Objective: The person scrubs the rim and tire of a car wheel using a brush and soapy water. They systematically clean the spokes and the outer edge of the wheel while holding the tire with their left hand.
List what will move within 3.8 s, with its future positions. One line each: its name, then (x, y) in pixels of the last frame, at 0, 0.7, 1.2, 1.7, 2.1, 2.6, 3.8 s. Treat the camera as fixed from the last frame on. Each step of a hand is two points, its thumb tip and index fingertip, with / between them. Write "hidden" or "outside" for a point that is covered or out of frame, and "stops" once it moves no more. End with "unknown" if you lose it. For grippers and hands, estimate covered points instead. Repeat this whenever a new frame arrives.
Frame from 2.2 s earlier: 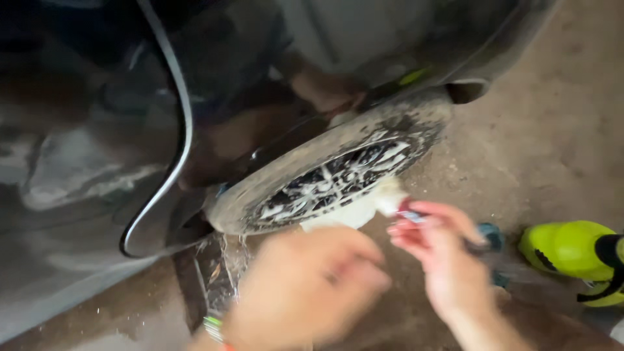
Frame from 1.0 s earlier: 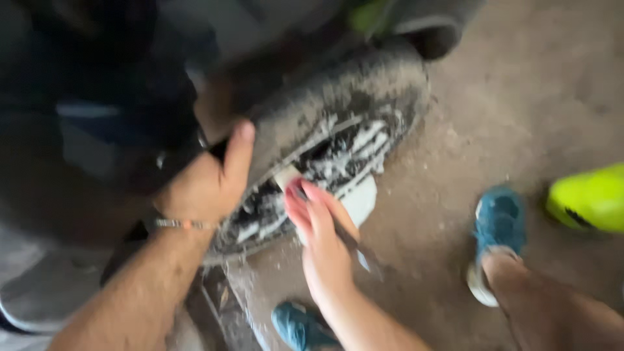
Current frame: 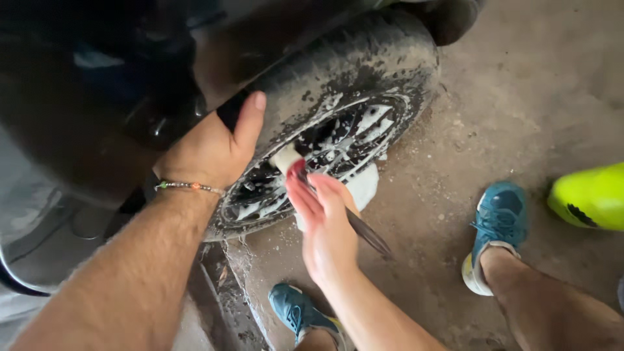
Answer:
round detailing brush with red collar and dark handle: (328, 198) (323, 202) (311, 204) (314, 202) (314, 203) (317, 213) (332, 171)
left hand: (261, 98)/(218, 88) (259, 100)/(227, 73) (261, 100)/(244, 100) (262, 100)/(230, 64) (260, 98)/(227, 58) (261, 96)/(240, 83) (269, 98)/(222, 71)
right hand: (319, 186)/(308, 175) (320, 186)/(313, 180) (322, 195)/(311, 190) (322, 190)/(311, 187) (319, 197)/(314, 190) (305, 201)/(294, 196) (289, 169)/(290, 164)

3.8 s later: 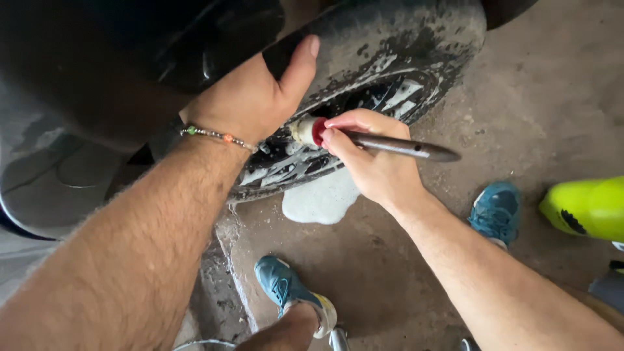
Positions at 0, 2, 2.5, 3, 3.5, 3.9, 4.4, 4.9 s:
round detailing brush with red collar and dark handle: (366, 140) (371, 152) (345, 184) (321, 183) (325, 182) (306, 180) (337, 178) (330, 176)
left hand: (320, 44)/(268, 4) (321, 43)/(292, 18) (316, 38)/(281, 14) (315, 41)/(295, 10) (315, 40)/(297, 14) (313, 42)/(284, 19) (313, 41)/(278, 5) (313, 40)/(277, 34)
right hand: (320, 132)/(320, 127) (341, 130)/(345, 142) (328, 161)/(331, 157) (285, 184)/(293, 178) (295, 177)/(307, 181) (279, 176)/(299, 182) (311, 170)/(318, 155) (310, 160)/(300, 158)

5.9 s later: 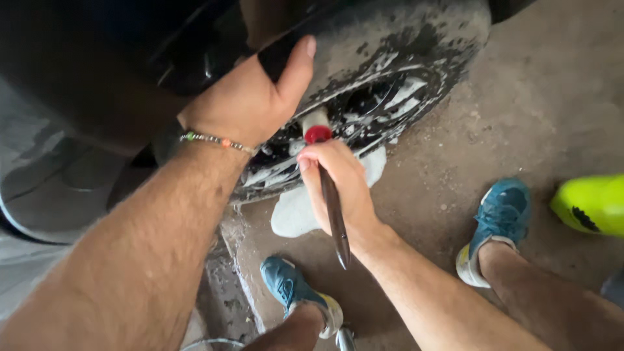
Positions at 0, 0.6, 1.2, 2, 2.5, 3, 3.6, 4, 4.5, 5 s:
round detailing brush with red collar and dark handle: (326, 177) (331, 175) (418, 141) (407, 130) (402, 133) (405, 130) (409, 130) (404, 134) (404, 129) (422, 151)
left hand: (314, 45)/(269, 17) (309, 49)/(265, 7) (303, 46)/(256, 0) (282, 57)/(230, 4) (282, 61)/(230, 8) (287, 61)/(239, 32) (289, 56)/(243, 1) (283, 52)/(239, 25) (287, 55)/(250, 12) (285, 59)/(231, 9)
right hand: (305, 161)/(301, 163) (306, 155)/(304, 161) (402, 116)/(389, 126) (378, 114)/(363, 110) (384, 116)/(363, 115) (387, 114)/(367, 111) (383, 110)/(379, 107) (383, 113)/(381, 108) (379, 113)/(379, 109) (405, 132)/(410, 126)

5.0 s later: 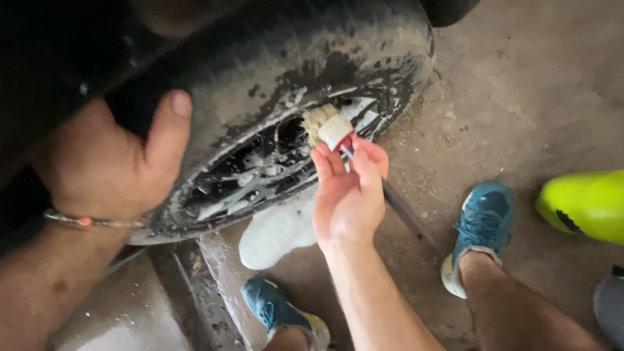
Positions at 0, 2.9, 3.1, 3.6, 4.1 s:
round detailing brush with red collar and dark handle: (367, 174) (346, 191) (325, 213) (292, 186) (356, 185)
left hand: (179, 96)/(104, 45) (189, 79)/(126, 92) (196, 91)/(164, 63) (200, 88)/(155, 56) (208, 86)/(150, 53)
right hand: (346, 154)/(352, 147) (337, 166)/(315, 158) (296, 201)/(285, 198) (259, 195)/(288, 202) (337, 193)/(357, 202)

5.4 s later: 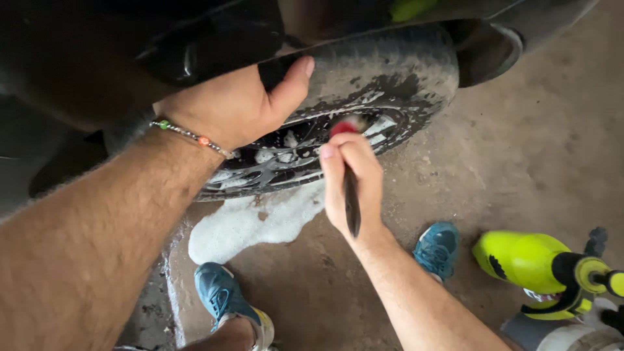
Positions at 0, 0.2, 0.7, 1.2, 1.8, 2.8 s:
round detailing brush with red collar and dark handle: (349, 171) (375, 156) (401, 140) (358, 177) (380, 183) (407, 152)
left hand: (315, 65)/(263, 38) (317, 65)/(272, 42) (318, 66)/(273, 24) (310, 66)/(285, 29) (288, 62)/outside (280, 63)/outside
right hand: (319, 153)/(324, 177) (353, 139)/(336, 147) (374, 126)/(366, 134) (341, 154)/(335, 152) (365, 162)/(365, 156) (387, 132)/(383, 132)

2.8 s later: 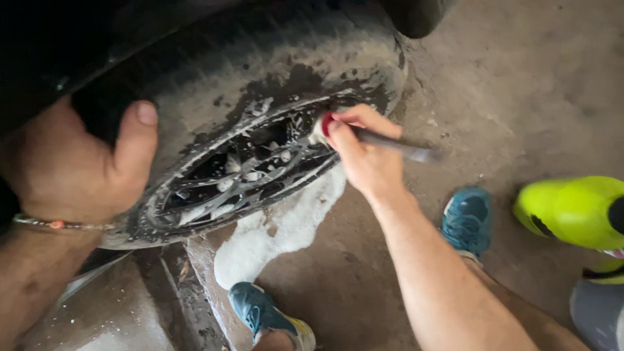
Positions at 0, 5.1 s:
round detailing brush with red collar and dark handle: (366, 137) (378, 144)
right hand: (336, 122)/(332, 123) (358, 129)/(340, 120)

